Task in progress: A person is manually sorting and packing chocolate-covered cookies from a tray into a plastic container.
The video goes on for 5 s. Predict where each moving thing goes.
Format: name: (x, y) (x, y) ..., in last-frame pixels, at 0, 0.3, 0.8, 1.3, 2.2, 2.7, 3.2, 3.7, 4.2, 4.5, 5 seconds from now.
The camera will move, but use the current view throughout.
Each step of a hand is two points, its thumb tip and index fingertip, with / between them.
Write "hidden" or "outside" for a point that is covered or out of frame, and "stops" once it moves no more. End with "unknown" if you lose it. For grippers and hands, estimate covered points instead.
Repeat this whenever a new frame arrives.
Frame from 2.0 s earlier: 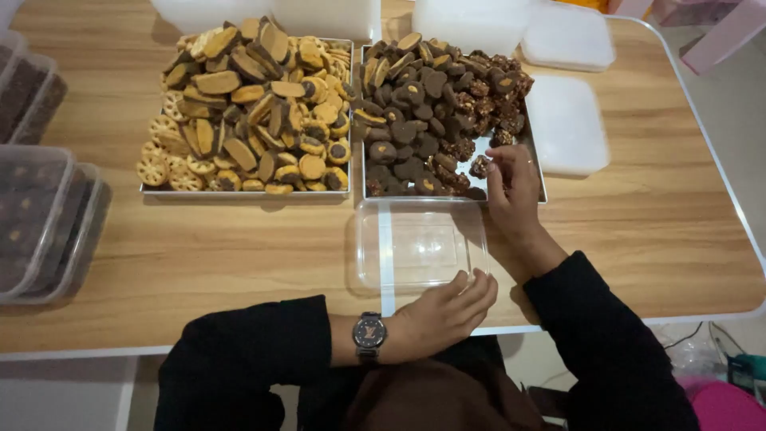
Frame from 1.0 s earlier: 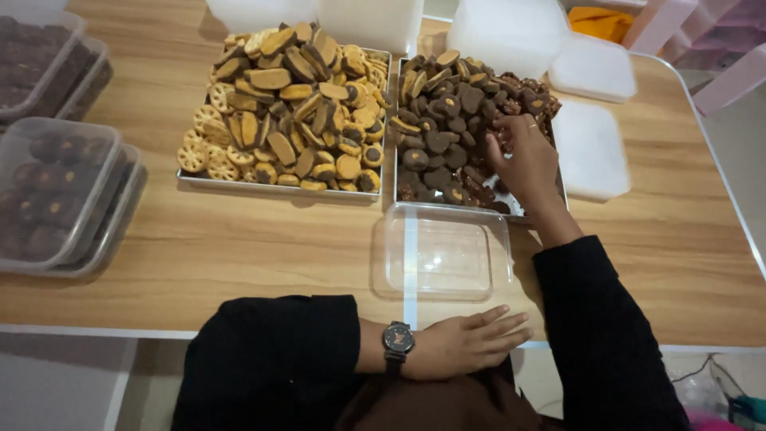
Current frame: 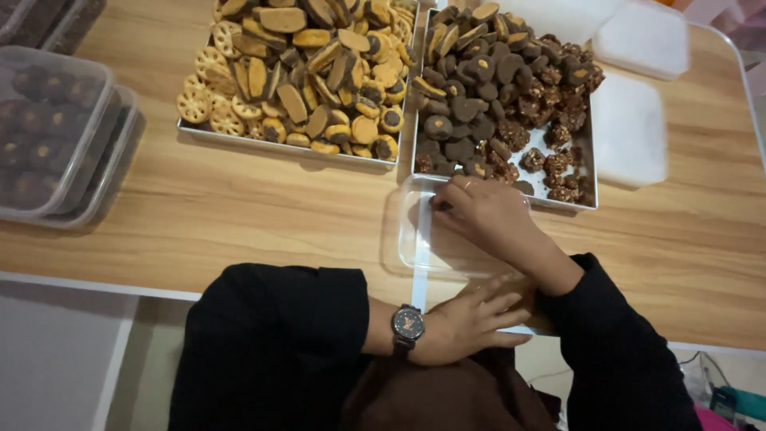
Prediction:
round chocolate cookie with orange centre: (439, 204) (429, 198) (430, 203) (415, 207) (422, 210) (440, 195) stops
round chocolate cookie with orange centre: (476, 168) (476, 168) (476, 168) (476, 168) (476, 168) (476, 167) (476, 167) (482, 164) (484, 162) (467, 198) (459, 210)
left hand: (491, 339)/(529, 340) (504, 336)/(520, 334) (516, 344)/(525, 339) (520, 347)/(528, 341) (515, 362)/(524, 359) (514, 339)/(528, 337) (507, 337)/(525, 330) (507, 337)/(527, 327) (504, 335)/(518, 329) stops
right hand: (431, 211)/(444, 202) (440, 208)/(436, 200) (432, 222)/(450, 200) (434, 229)/(434, 211) (422, 232)/(434, 218) (463, 171)/(469, 170) (466, 178)/(466, 158) (483, 179)/(483, 157) (488, 176)/(488, 144) (477, 205)/(463, 191) (470, 219)/(447, 190)

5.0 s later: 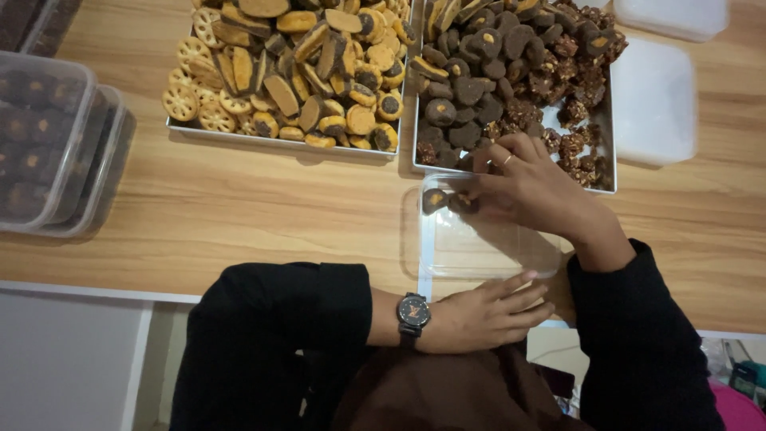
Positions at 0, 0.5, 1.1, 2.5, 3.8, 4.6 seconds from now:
clear plastic container: (490, 229) (490, 229) (490, 229) (490, 229) (496, 245) (499, 244)
right hand: (475, 211)/(450, 182) (457, 222)/(446, 188) (440, 222)/(443, 201) (457, 214)/(463, 189) (484, 164)/(489, 153) (485, 168)/(497, 156)

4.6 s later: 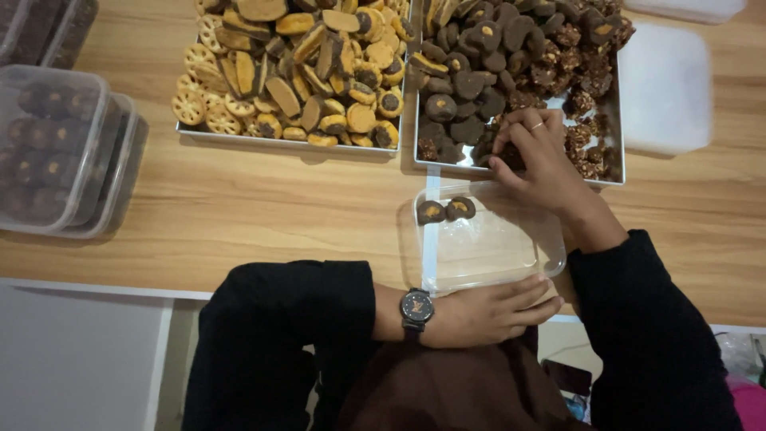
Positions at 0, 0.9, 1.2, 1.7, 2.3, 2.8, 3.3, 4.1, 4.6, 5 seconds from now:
round chocolate cookie with orange centre: hidden (480, 156) (480, 158) (478, 158) (478, 159) (478, 159) (478, 158) (497, 199) (492, 199) (486, 196)
right hand: (487, 162)/(500, 150) (489, 165)/(494, 152) (489, 162)/(486, 151) (489, 164)/(481, 155) (489, 162)/(483, 154) (490, 162)/(483, 154) (489, 162)/(482, 153) (488, 208)/(487, 188) (492, 215)/(482, 191) (482, 210)/(479, 191)

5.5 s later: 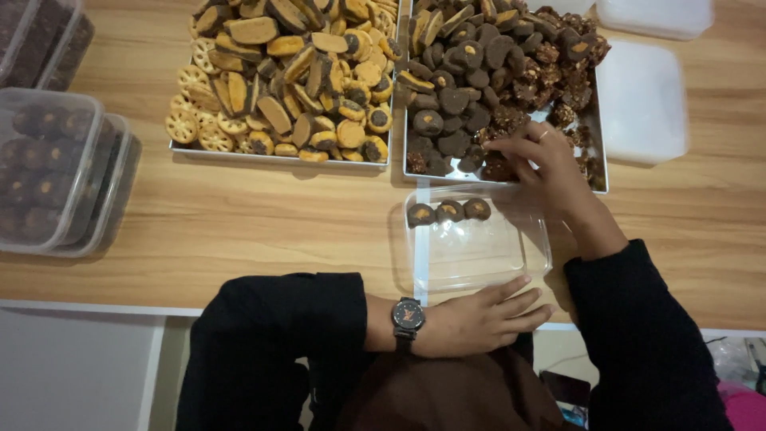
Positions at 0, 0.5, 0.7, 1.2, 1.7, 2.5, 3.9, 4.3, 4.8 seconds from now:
left hand: (515, 330)/(524, 320) (512, 333)/(514, 323) (511, 329)/(516, 319) (506, 334)/(513, 321) (504, 335)/(507, 325) (508, 338)/(515, 320) (509, 330)/(520, 321) stops
right hand: (514, 153)/(488, 146) (478, 165)/(473, 142) (485, 172)/(476, 153) (492, 162)/(482, 155) (492, 163)/(487, 155) (488, 177)/(491, 173) (481, 172)/(478, 158) (481, 179)/(487, 155) (502, 191)/(506, 180)

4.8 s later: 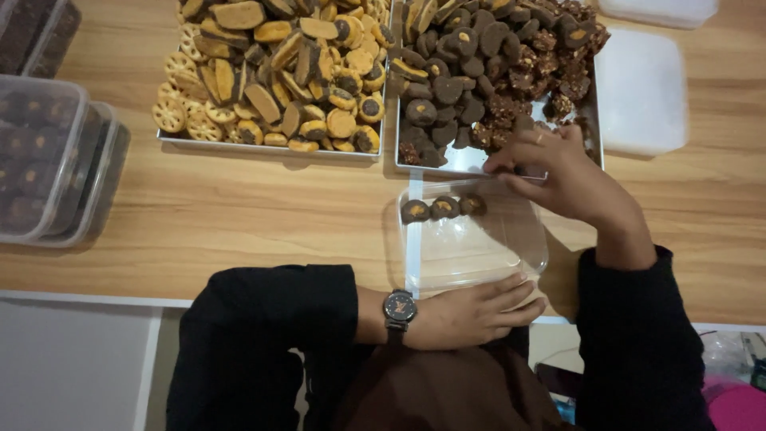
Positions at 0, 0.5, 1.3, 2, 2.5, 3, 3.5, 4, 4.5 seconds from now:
round chocolate cookie with orange centre: hidden hidden (472, 156) (502, 206) stops
round chocolate cookie with orange centre: hidden hidden hidden hidden hidden hidden hidden (457, 99) (448, 137)
left hand: (501, 324)/(515, 316) (504, 326)/(507, 315) (501, 325)/(516, 317) (507, 330)/(522, 313) (510, 326)/(516, 315) (515, 329)/(534, 311) (509, 329)/(507, 321) (511, 328)/(520, 316) (514, 325)/(520, 314)
right hand: (495, 184)/(499, 173) (511, 164)/(504, 154) (472, 159)/(476, 149) (513, 216)/(499, 208) (511, 212)/(506, 188) (500, 211)/(504, 193) (465, 119)/(461, 86) (439, 106)/(451, 86) (468, 134)/(465, 129)

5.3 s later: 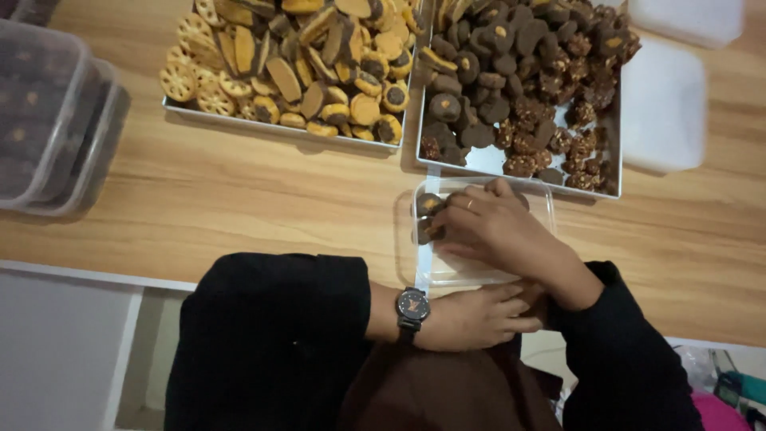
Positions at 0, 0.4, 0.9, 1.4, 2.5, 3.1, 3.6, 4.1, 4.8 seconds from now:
round chocolate cookie with orange centre: (444, 107) (444, 107) (444, 107) (444, 107) (444, 107) (448, 120) (458, 231) (455, 224) (455, 225)
left hand: (493, 323)/(513, 323) (497, 323)/(516, 325) (489, 323)/(511, 324) (489, 322)/(511, 323) (508, 325)/(509, 322) (511, 324)/(512, 322) (501, 326)/(524, 316) (504, 325)/(527, 314) (514, 326)/(520, 319)
right hand: (435, 252)/(439, 225) (429, 236)/(440, 216) (468, 214)/(455, 204) (485, 212)/(465, 212) (455, 119)/(447, 78) (455, 137)/(443, 110) (467, 240)/(464, 221) (456, 239)/(450, 207) (464, 130)/(470, 87)

